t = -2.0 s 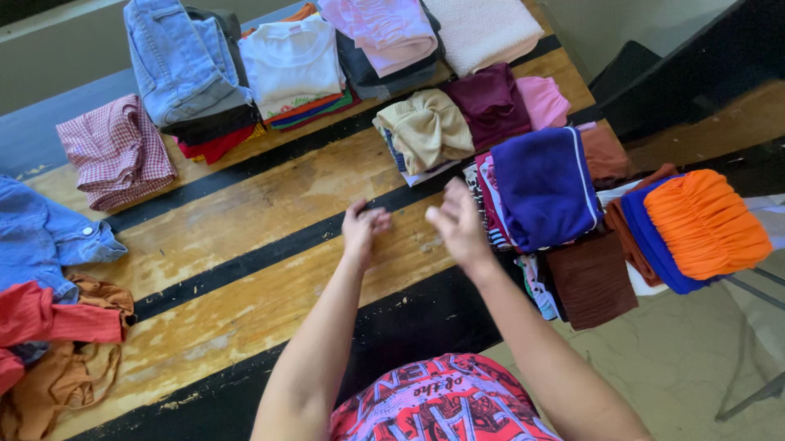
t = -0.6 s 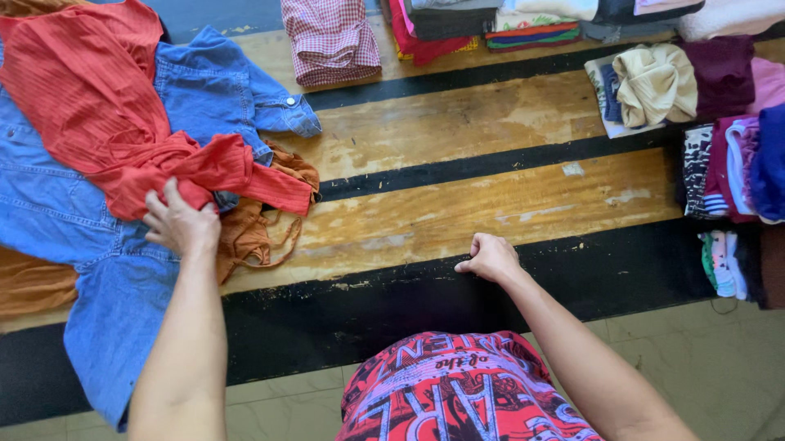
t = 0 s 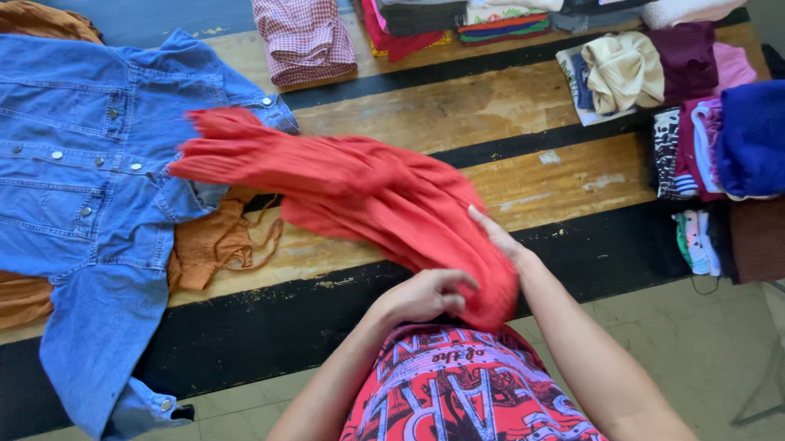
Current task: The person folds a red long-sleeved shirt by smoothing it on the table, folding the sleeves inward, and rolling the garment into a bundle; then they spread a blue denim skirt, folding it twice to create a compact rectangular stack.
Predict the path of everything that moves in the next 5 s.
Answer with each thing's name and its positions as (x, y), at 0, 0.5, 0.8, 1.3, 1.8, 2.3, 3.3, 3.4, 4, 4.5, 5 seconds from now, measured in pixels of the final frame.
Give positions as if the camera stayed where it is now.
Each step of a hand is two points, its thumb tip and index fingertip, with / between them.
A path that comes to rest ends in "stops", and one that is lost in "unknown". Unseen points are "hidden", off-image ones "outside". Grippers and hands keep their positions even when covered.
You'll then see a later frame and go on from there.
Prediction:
red ribbed long-sleeved shirt: (374, 196) (427, 219) (435, 237) (401, 162) (405, 173) (389, 186) (402, 223) (411, 225) (442, 223) (432, 222) (415, 224)
left hand: (456, 307)/(470, 295) (370, 230)/(368, 203) (422, 256)/(412, 248) (383, 191)/(371, 154) (258, 238)/(254, 211) (378, 209)/(371, 198) (354, 213)/(341, 220) (359, 206)/(354, 206) (421, 210)/(414, 192) (384, 170)/(384, 171) (380, 247)/(370, 244)
right hand: (475, 210)/(451, 223) (541, 216)/(537, 199) (522, 156)/(512, 142) (405, 214)/(406, 207) (524, 213)/(519, 206) (485, 220)/(491, 214) (570, 284)/(585, 301) outside/(689, 418) (624, 345)/(630, 349) (461, 254)/(459, 228) (487, 232)/(490, 231)

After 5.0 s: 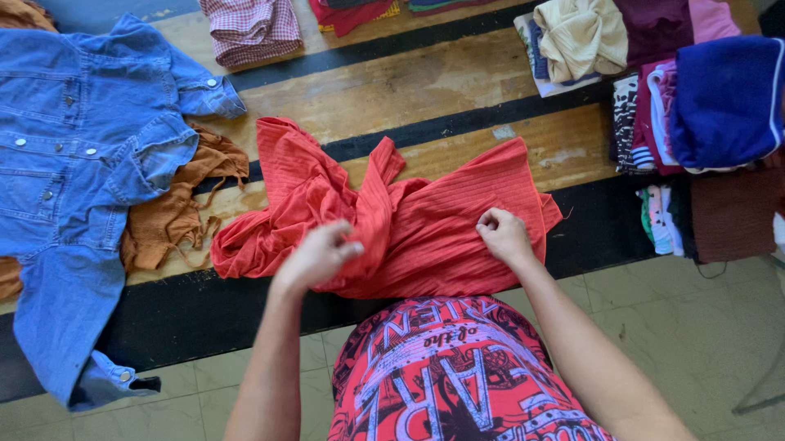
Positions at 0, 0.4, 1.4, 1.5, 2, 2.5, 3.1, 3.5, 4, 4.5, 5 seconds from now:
red ribbed long-sleeved shirt: (392, 227) (388, 217) (395, 209) (397, 208) (384, 219) (386, 212) (391, 132) (402, 158) (400, 201) (403, 200) (395, 193)
left hand: (363, 248)/(354, 245) (208, 146)/(205, 140) (322, 142)/(313, 111) (339, 190)/(330, 165) (272, 249)/(265, 228) (294, 206)/(257, 193) (177, 120)/(175, 101) (200, 206)/(214, 183) (243, 217)/(241, 217) (312, 205)/(290, 182) (300, 164)/(299, 152)
right hand: (478, 226)/(482, 225) (485, 218)/(505, 207) (468, 232)/(473, 226) (469, 232)/(475, 227) (492, 259)/(500, 261) (512, 199)/(530, 190) (625, 35)/(627, 27) (600, 166)/(602, 139) (585, 207)/(576, 205) (478, 218)/(487, 194) (486, 250)/(485, 250)

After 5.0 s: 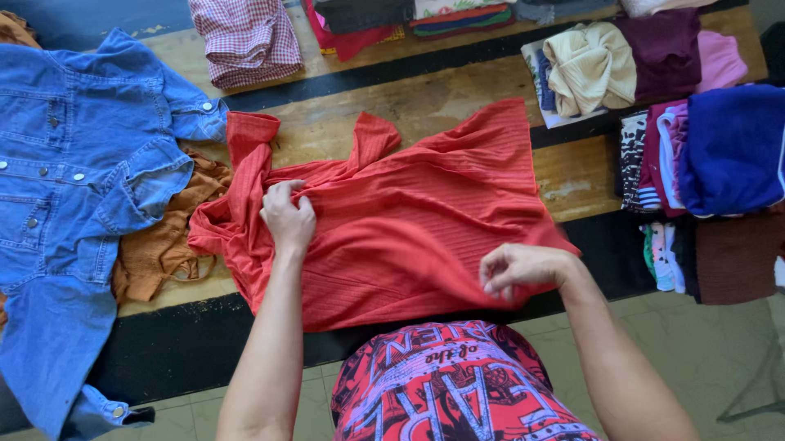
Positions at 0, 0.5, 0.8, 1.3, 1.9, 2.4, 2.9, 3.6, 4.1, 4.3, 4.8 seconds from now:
red ribbed long-sleeved shirt: (399, 230) (399, 237) (401, 241) (395, 239) (411, 232) (421, 223) (421, 218) (425, 216) (431, 227) (431, 223) (401, 230)
left hand: (300, 198)/(299, 185) (309, 184)/(307, 182) (146, 238)/(147, 225) (220, 248)/(210, 246) (161, 242)/(153, 235) (313, 168)/(316, 146) (243, 233)/(244, 224) (309, 258)/(317, 239) (286, 231)/(289, 226) (310, 239)/(301, 203) (229, 287)/(216, 274)
right hand: (492, 291)/(491, 290) (478, 227)/(491, 211) (501, 227)/(520, 215) (505, 232)/(522, 219) (504, 236)/(521, 223) (509, 240)/(526, 226) (511, 237)/(527, 222) (505, 233)/(521, 220) (491, 212)/(492, 191) (465, 223)/(469, 173) (474, 218)/(500, 164)

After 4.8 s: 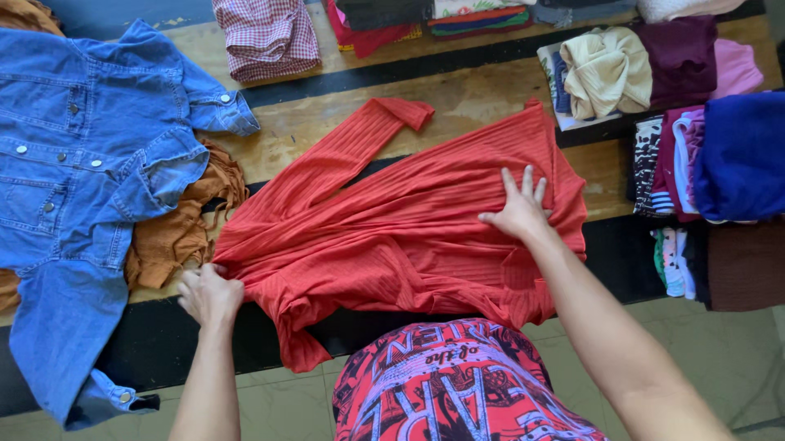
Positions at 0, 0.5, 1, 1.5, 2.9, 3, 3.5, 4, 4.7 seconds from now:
red ribbed long-sleeved shirt: (405, 230) (404, 224) (405, 218) (400, 225) (407, 226) (405, 216) (398, 174) (395, 175) (407, 186)
left hand: (232, 282)/(220, 269) (323, 222)/(327, 200) (369, 266)/(369, 250) (375, 328)/(378, 323) (330, 222)/(304, 192) (329, 206)/(300, 174) (312, 134)/(277, 101) (306, 128)/(278, 94) (290, 129)/(281, 106)
right hand: (478, 221)/(506, 167) (497, 204)/(503, 192) (440, 236)/(440, 226) (409, 321)/(406, 294) (489, 192)/(495, 165) (477, 188)/(495, 143) (455, 117)/(481, 62) (451, 116)/(473, 72) (512, 78)/(517, 82)

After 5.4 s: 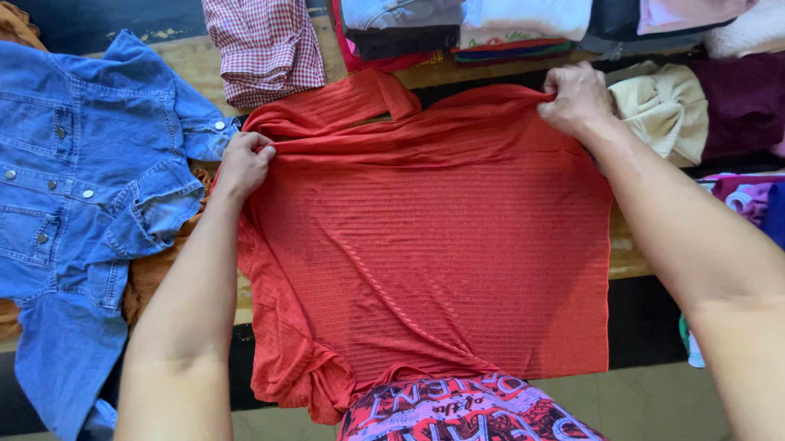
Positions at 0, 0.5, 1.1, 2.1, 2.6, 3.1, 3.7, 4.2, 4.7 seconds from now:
red ribbed long-sleeved shirt: (423, 233) (412, 264) (407, 285) (409, 293) (405, 277) (397, 284) (397, 302) (397, 285) (391, 245)
left hand: (270, 149)/(268, 143) (260, 233)/(265, 224) (262, 290)/(250, 271) (272, 244)/(272, 232) (267, 228)/(261, 210) (270, 313)/(273, 294) (259, 324)/(266, 317) (307, 264)/(287, 233) (301, 212)/(274, 171)
right hand: (545, 105)/(552, 93) (573, 242)/(567, 231) (567, 267)/(570, 255) (567, 193)/(577, 200) (581, 180)/(592, 166) (562, 263)/(559, 249) (593, 266)/(596, 262) (506, 228)/(526, 188) (488, 187)/(518, 150)

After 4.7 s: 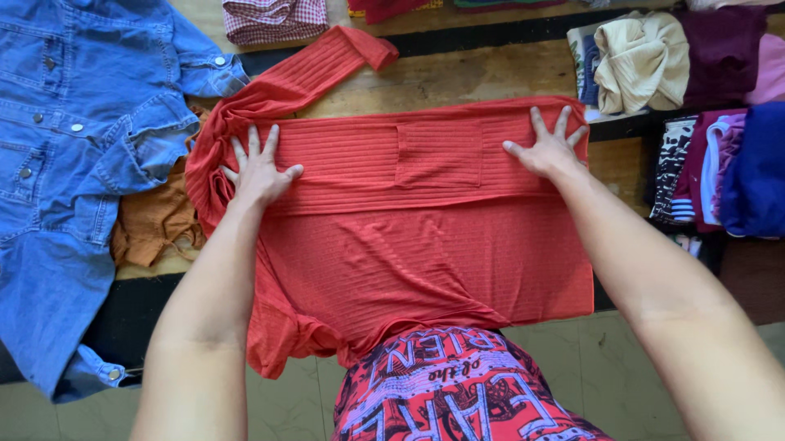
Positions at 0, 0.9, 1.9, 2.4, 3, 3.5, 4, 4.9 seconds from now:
red ribbed long-sleeved shirt: (399, 208) (409, 196) (410, 173) (403, 179) (411, 187) (411, 207) (409, 201) (390, 222)
left hand: (303, 172)/(273, 125) (381, 311)/(385, 304) (369, 310)/(351, 297) (377, 302)/(358, 295) (327, 292)/(337, 278) (192, 293)/(196, 289) (196, 230)/(199, 222) (292, 275)/(287, 269)
right hand: (503, 148)/(536, 108) (568, 290)/(567, 301) (525, 282)/(539, 271) (527, 296)/(530, 285) (572, 327)/(571, 313) (705, 261)/(690, 257) (592, 224)/(593, 225) (582, 252)/(581, 245)

